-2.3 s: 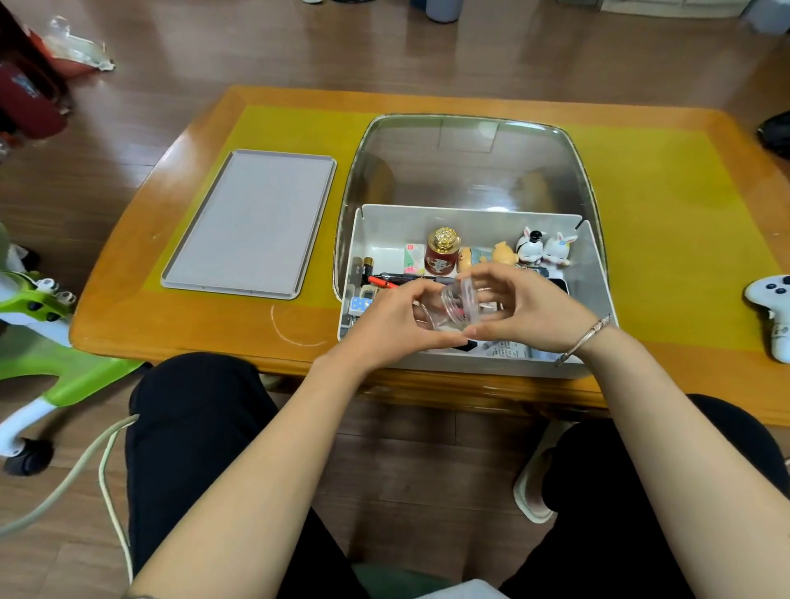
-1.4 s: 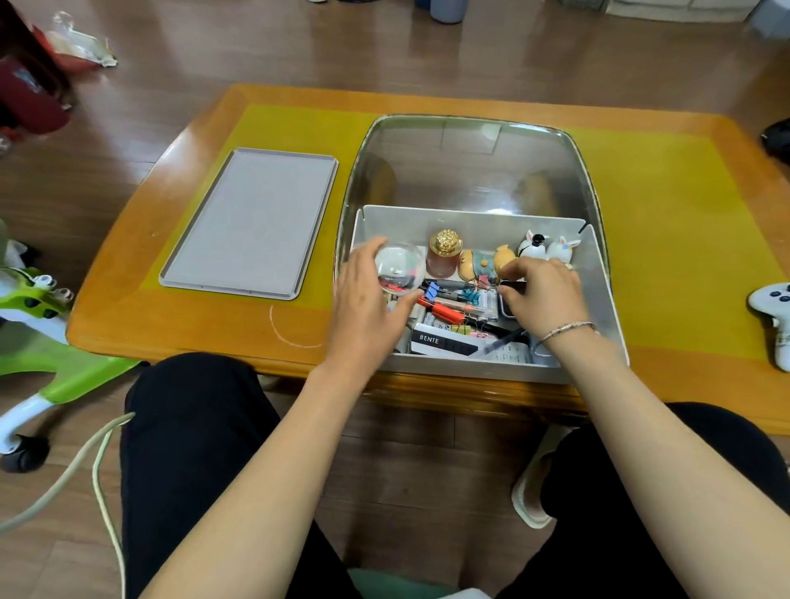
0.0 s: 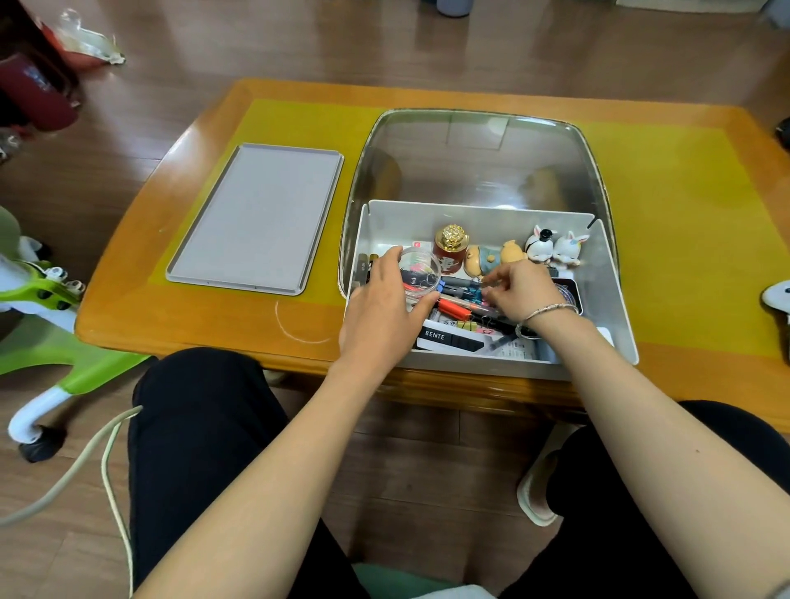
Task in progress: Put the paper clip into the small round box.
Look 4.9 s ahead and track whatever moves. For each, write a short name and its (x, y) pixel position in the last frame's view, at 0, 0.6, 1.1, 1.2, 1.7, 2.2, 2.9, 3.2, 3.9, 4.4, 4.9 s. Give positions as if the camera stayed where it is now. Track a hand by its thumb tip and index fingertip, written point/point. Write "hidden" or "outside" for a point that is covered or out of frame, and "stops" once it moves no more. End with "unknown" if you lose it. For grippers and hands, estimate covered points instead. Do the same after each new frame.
small clear round box: (417, 273) (419, 276) (430, 287) (432, 289) (422, 283) (440, 291) (418, 266) (398, 255) (348, 237) (359, 240) (361, 243)
teal binder clip: (474, 293) (485, 285) (447, 286) (436, 288) (419, 289) (442, 302) (422, 275) (407, 266) (360, 244) (371, 251) (373, 253)
pink binder clip: hidden hidden hidden hidden (481, 274) (441, 280) (411, 263) (396, 255) (341, 248) (354, 255) (356, 256)
pale pink pen: (461, 302) (461, 302) (461, 302) (461, 302) (461, 302) hidden hidden hidden (459, 277) (463, 267) (477, 315)
left hand: (436, 289)/(399, 245) (437, 293)/(402, 245) (438, 310)/(425, 248) (441, 312)/(425, 249) (431, 307)/(418, 249) (459, 317)/(431, 257) (430, 292)/(402, 237) (421, 277)/(379, 232) (374, 253)/(320, 219) (382, 258)/(335, 221) (386, 262)/(340, 223)
right hand: (481, 287)/(481, 282) (498, 276)/(496, 277) (463, 281)/(461, 279) (454, 279)/(450, 270) (491, 274)/(490, 264) (456, 274)/(457, 262) (492, 293)/(483, 289) (456, 299)/(467, 298) (478, 271)/(485, 281) (499, 257)/(504, 266) (492, 279)/(504, 264)

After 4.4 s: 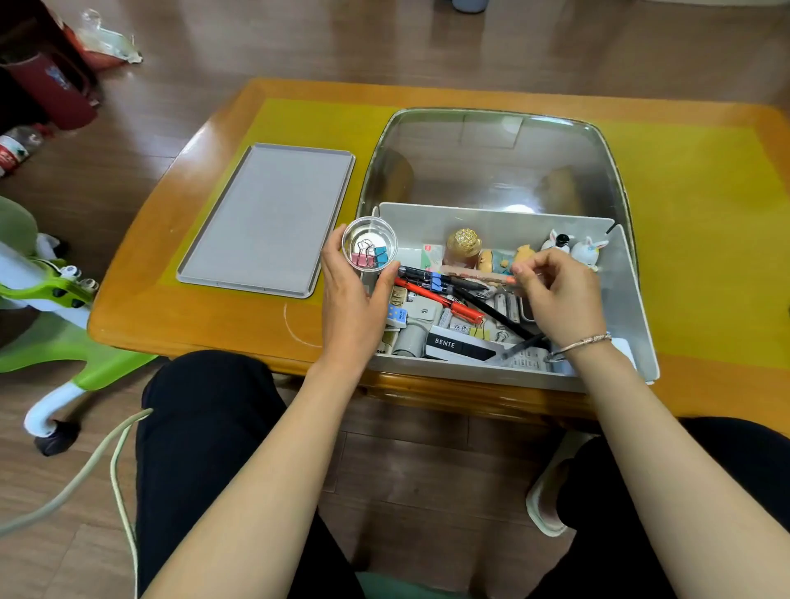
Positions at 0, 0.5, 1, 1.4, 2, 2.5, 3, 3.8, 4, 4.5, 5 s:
small clear round box: (369, 245) (371, 247) (378, 252) (383, 256) (441, 273) (464, 287) (464, 291) (467, 301) (469, 303) (461, 287) (434, 266)
pink binder clip: (364, 259) (365, 260) (367, 261) (371, 265) (415, 283) (451, 297) (453, 301) hidden hidden hidden (423, 276)
teal binder clip: hidden (529, 275) (459, 274) (475, 278) (503, 284) (531, 291) (525, 292) (487, 300) (477, 302) (464, 287) (434, 256)
blue binder clip: (437, 283) (437, 283) (437, 280) (437, 278) (494, 274) (495, 279) (481, 295) (480, 308) (482, 314) (483, 293) (457, 272)
pale pink pen: (476, 274) (493, 327) stops
left hand: (393, 263)/(345, 225) (396, 267)/(350, 227) (396, 272)/(357, 220) (399, 275)/(363, 226) (465, 292)/(420, 249) (476, 315)/(451, 259) (483, 315)/(450, 263) (479, 326)/(458, 265) (482, 326)/(461, 266) (484, 305)/(447, 263) (455, 284)/(411, 240)
right hand: (513, 263)/(518, 272) (506, 285)/(519, 270) (437, 274)/(441, 267) (428, 278)/(430, 269) (500, 267)/(491, 262) (502, 276)/(501, 270) (494, 276)/(499, 263) (491, 286)/(496, 273) (490, 288)/(498, 278) (536, 272)/(528, 261) (510, 311)/(501, 308)

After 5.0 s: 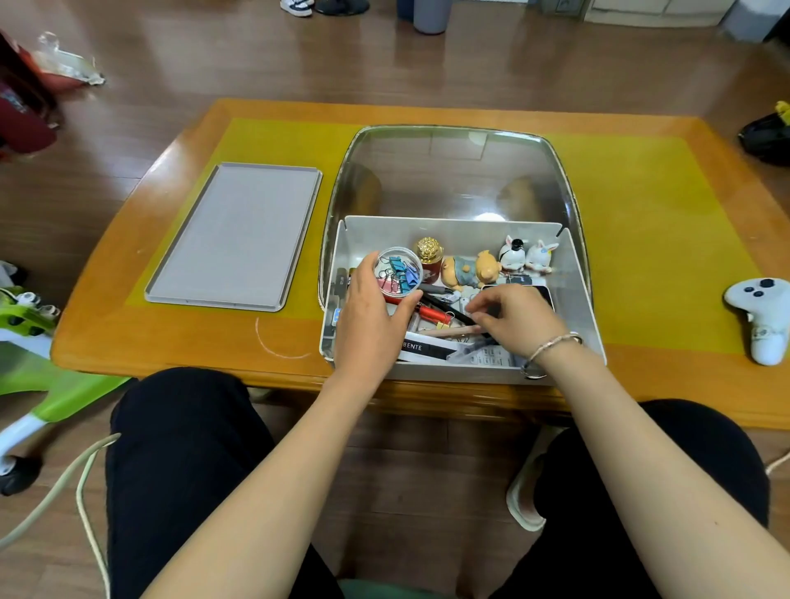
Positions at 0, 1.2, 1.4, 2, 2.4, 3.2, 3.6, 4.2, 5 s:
small clear round box: (397, 273) (391, 271) (395, 271) (354, 266) (354, 267) (368, 276) (419, 287) (432, 293) (432, 295)
pink binder clip: (388, 283) (381, 281) (386, 281) (345, 275) (345, 276) (357, 286) hidden hidden hidden
teal binder clip: (397, 264) (391, 261) (396, 261) (355, 255) (355, 257) (370, 269) hidden hidden hidden
blue binder clip: (411, 277) (406, 274) (410, 275) (369, 268) (370, 270) (383, 279) (429, 294) (439, 300) (443, 308)
yellow binder clip: hidden (447, 328) (447, 325) (454, 325) (459, 325) (458, 298) (451, 282) (444, 276) (436, 284)
pink binder clip: hidden hidden hidden (461, 337) (465, 328) (474, 309) (462, 297) hidden hidden
left hand: (418, 289)/(375, 250) (411, 285)/(368, 246) (414, 288)/(373, 247) (375, 283)/(332, 238) (375, 283)/(330, 239) (393, 292)/(350, 250) (435, 314)/(410, 260) (445, 320)/(428, 262) (450, 319)/(430, 265)
right hand: (473, 312)/(464, 310) (459, 338)/(462, 339) (458, 326)/(461, 331) (444, 329)/(448, 320) (458, 329)/(453, 322) (461, 288)/(469, 296) (460, 275)/(457, 276) (455, 279)/(453, 272) (450, 300)/(441, 295)

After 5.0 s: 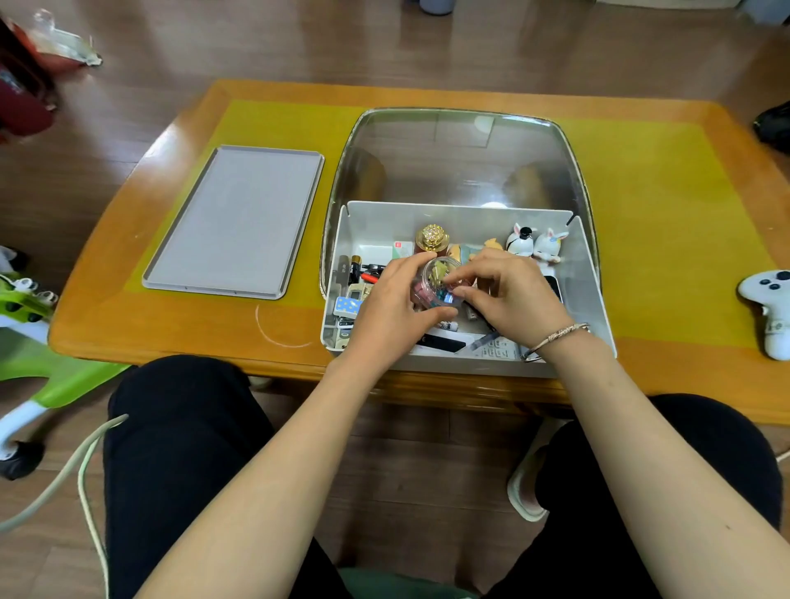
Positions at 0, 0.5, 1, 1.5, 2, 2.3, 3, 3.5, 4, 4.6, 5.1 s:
small clear round box: (437, 284) (445, 291) (439, 285) (437, 283) (378, 254) (319, 245) (333, 251) (333, 251) (319, 246) (306, 252) (307, 250)
yellow binder clip: (441, 273) (439, 274) (437, 274) (436, 272) (375, 246) (318, 239) (332, 245) (331, 243) (319, 239) (305, 244) (305, 242)
pink binder clip: hidden hidden (457, 282) (422, 271) (386, 261) (332, 250) (345, 258) (344, 256) (333, 250) (320, 254) (320, 251)
black and white BENTE box: (441, 343) (441, 343) (441, 343) (441, 343) (441, 343) (412, 331) hidden hidden (473, 318) stops
white remote control: (496, 350) (496, 350) (496, 350) (496, 350) (496, 350) (475, 347) (430, 340) (435, 340) (463, 288) (451, 308) (437, 329)
grey mini fan: (386, 328) (386, 328) (386, 328) (386, 328) (386, 328) (386, 328) (386, 328) (386, 328) (386, 328) (385, 330) (412, 341)
left hand: (455, 309)/(435, 253) (458, 318)/(444, 257) (449, 312)/(436, 253) (453, 308)/(436, 253) (397, 275)/(366, 230) (342, 263)/(304, 229) (355, 270)/(316, 233) (354, 267)/(314, 233) (343, 261)/(303, 229) (330, 264)/(291, 238) (331, 261)/(291, 235)
right hand: (456, 289)/(446, 284) (463, 279)/(439, 270) (467, 274)/(459, 267) (457, 293)/(434, 287) (453, 299)/(449, 284) (402, 344)/(406, 315) (416, 351)/(419, 332) (429, 353)/(432, 329) (460, 270)/(463, 267) (386, 342)/(373, 303) (399, 292)/(395, 299)

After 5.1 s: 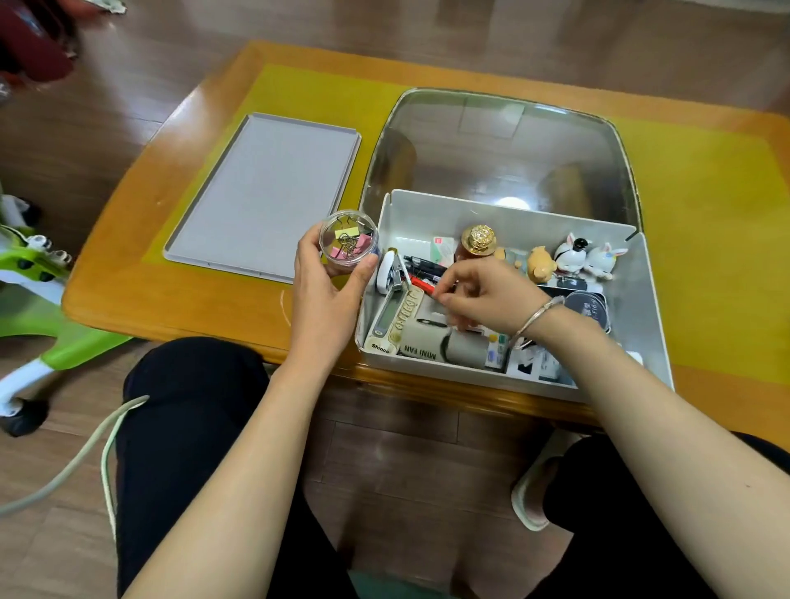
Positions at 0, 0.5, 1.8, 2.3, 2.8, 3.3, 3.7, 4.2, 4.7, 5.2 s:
small clear round box: (348, 240) (353, 240) (395, 229) (430, 243) (450, 267) (446, 276) (445, 274) (437, 258) (435, 257) (442, 262)
yellow binder clip: (347, 231) (352, 233) (393, 218) (428, 233) (450, 255) (447, 253) (444, 250) (440, 248) (444, 249) (448, 250)
pink binder clip: (363, 242) (368, 244) (407, 241) (437, 255) (456, 280) (452, 291) (460, 286) (446, 269) (444, 268) (452, 273)
teal binder clip: hidden hidden (547, 263) (518, 271) (473, 259) (456, 260) (445, 261) (428, 249) (427, 246) (434, 251)
left hand: (374, 254)/(332, 221) (380, 258)/(336, 222) (417, 257)/(375, 205) (446, 267)/(413, 215) (459, 297)/(444, 232) (466, 304)/(452, 241) (466, 301)/(450, 244) (453, 284)/(430, 229) (452, 284)/(430, 226) (457, 291)/(438, 230)
right hand: (440, 294)/(437, 301) (420, 276)/(416, 266) (554, 273)/(557, 277) (527, 274)/(533, 282) (488, 260)/(485, 261) (460, 273)/(453, 268) (475, 278)/(461, 264) (547, 261)/(520, 248) (569, 317)/(596, 292) (573, 317)/(586, 314)

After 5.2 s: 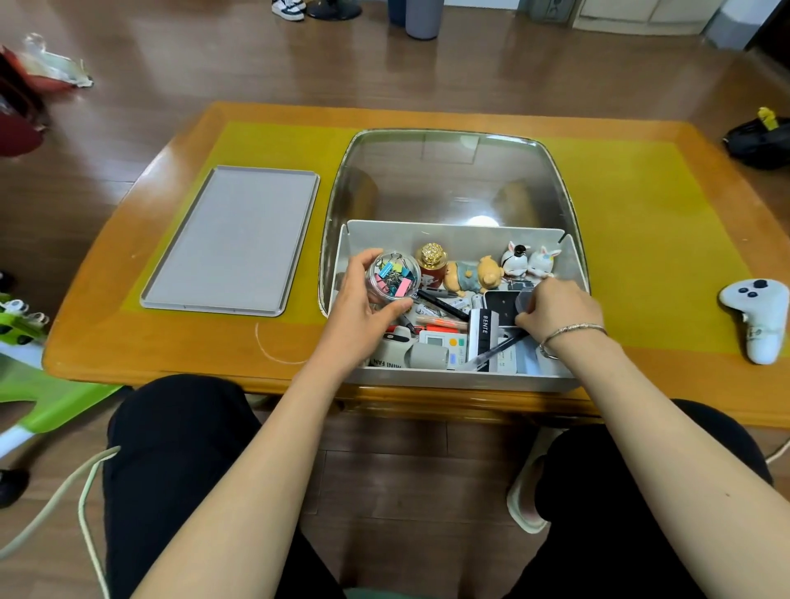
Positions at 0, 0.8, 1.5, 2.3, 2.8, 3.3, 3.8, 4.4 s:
small clear round box: (394, 278) (405, 288) (405, 284) (414, 285) (417, 290) (416, 289) (411, 288) (431, 269)
clear round lid: (527, 303) (441, 286) (406, 278) (411, 281) (415, 287) (414, 287) (409, 284) (431, 267)
teal binder clip: (385, 269) (400, 280) (399, 273) (406, 273) (408, 281) (406, 279) hidden hidden
left hand: (410, 302)/(387, 251) (424, 313)/(401, 263) (421, 311)/(405, 256) (409, 289)/(404, 277) (414, 298)/(406, 287) (420, 293)/(411, 276) (419, 292)/(408, 273) (422, 269)/(421, 276)
right hand: (522, 314)/(533, 311) (449, 240)/(450, 270) (407, 263)/(405, 267) (420, 269)/(408, 271) (424, 273)/(410, 279) (421, 270)/(413, 260) (425, 290)/(418, 264) (450, 261)/(434, 255)

